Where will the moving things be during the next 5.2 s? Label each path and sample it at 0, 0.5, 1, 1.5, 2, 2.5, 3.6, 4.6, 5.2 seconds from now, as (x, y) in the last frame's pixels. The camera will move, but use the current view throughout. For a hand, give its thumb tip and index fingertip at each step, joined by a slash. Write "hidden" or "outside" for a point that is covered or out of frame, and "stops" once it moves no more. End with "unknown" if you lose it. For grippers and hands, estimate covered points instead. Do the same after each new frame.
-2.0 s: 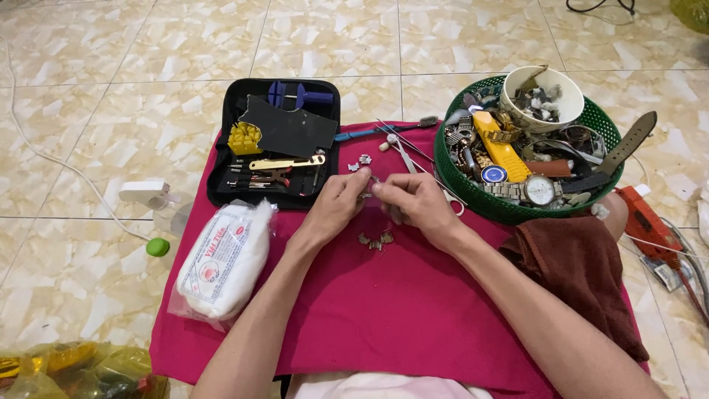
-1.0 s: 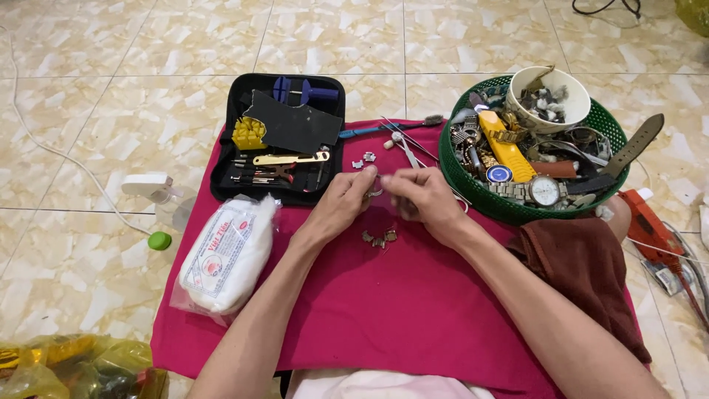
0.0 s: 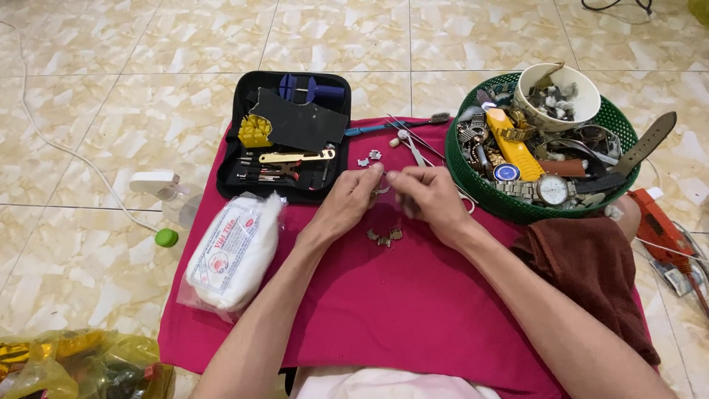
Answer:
small silver watch case: (382, 183) (383, 180) (380, 182) (389, 180) (393, 172) (387, 165) (389, 179) stops
left hand: (379, 166)/(367, 202) (378, 164)/(368, 203) (379, 164)/(369, 203) (385, 172)/(381, 171) (393, 185)/(392, 175) (387, 179)/(388, 173) (384, 187)/(387, 183) stops
right hand: (388, 178)/(395, 202) (388, 175)/(392, 200) (387, 180)/(391, 202) (398, 166)/(392, 183) (409, 158)/(398, 172) (406, 164)/(391, 176) (403, 177)/(393, 168) (400, 175)/(388, 169) (397, 178)/(384, 172)

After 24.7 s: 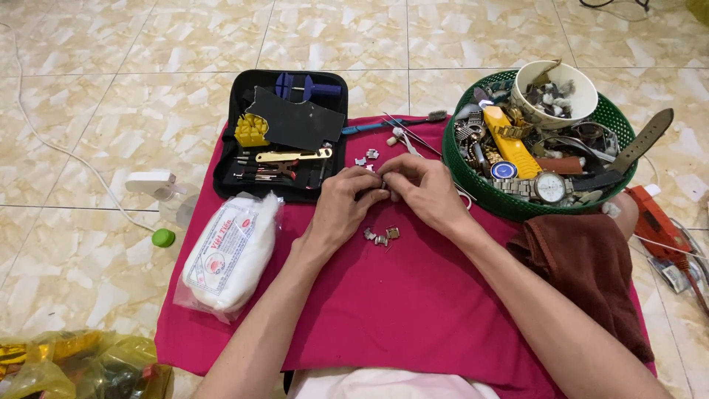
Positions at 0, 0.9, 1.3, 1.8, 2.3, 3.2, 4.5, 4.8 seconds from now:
right hand: (389, 179)/(375, 173) (393, 172)/(381, 164) (393, 173)/(380, 164) (404, 167)/(391, 159) (395, 171)/(384, 166) (400, 166)/(390, 159) (392, 171)/(379, 165) (397, 173)/(385, 168)

